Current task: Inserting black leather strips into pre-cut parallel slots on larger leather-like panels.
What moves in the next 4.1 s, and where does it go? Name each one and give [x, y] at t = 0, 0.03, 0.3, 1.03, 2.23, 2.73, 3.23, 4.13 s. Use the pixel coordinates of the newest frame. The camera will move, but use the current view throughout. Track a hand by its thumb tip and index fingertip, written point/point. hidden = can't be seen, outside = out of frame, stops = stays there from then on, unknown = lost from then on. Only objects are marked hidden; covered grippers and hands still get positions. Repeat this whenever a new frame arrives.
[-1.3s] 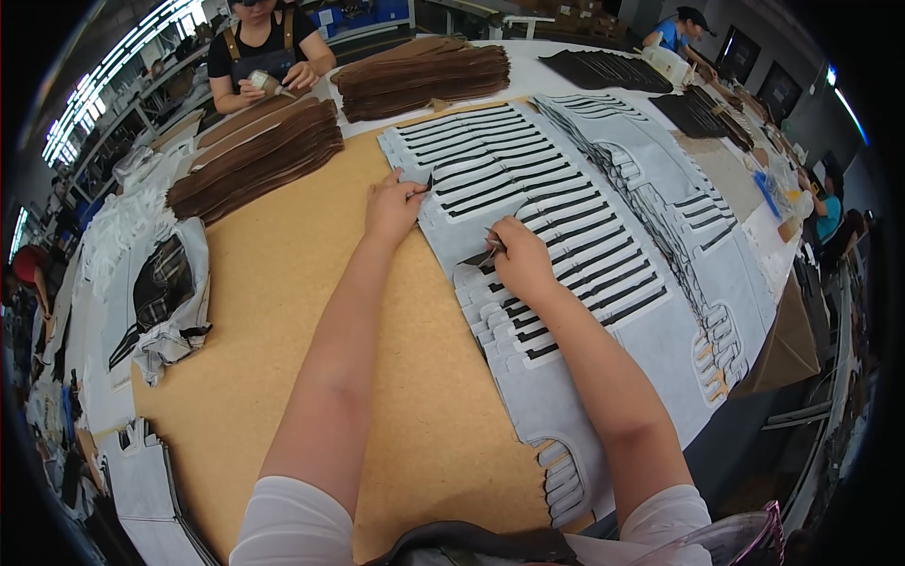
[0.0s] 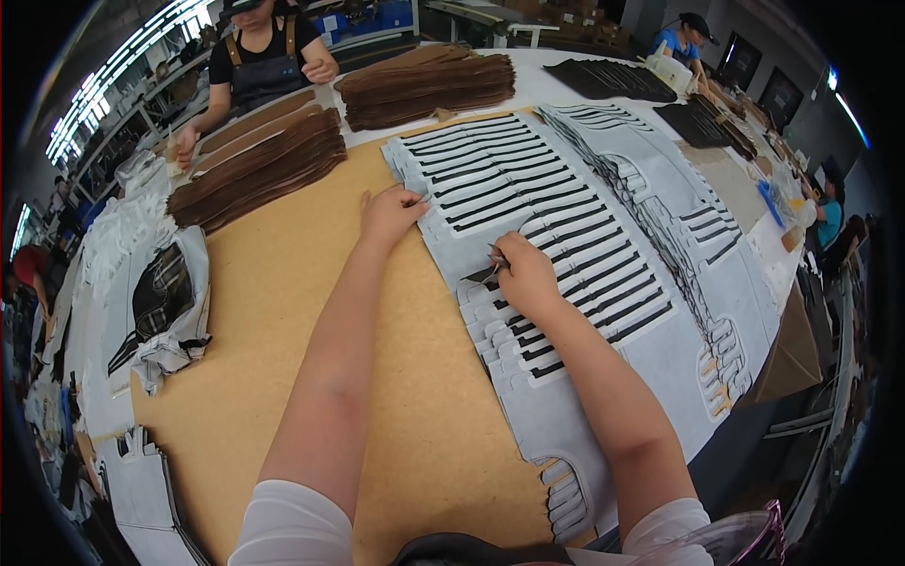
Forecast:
grey slotted panel with black strips: [594, 357] [594, 357] [594, 357] [594, 357] [608, 363] [579, 342] [475, 432] [377, 479]
small dark metal hand tool: hidden hidden [498, 259] [493, 257] hidden hidden hidden [639, 428]
left hand: [428, 209]/[419, 207] [428, 209]/[419, 207] [426, 209]/[416, 204] [439, 226]/[438, 193] [521, 326]/[515, 293] [499, 343]/[505, 308] [451, 473]/[459, 406] outside/[355, 548]

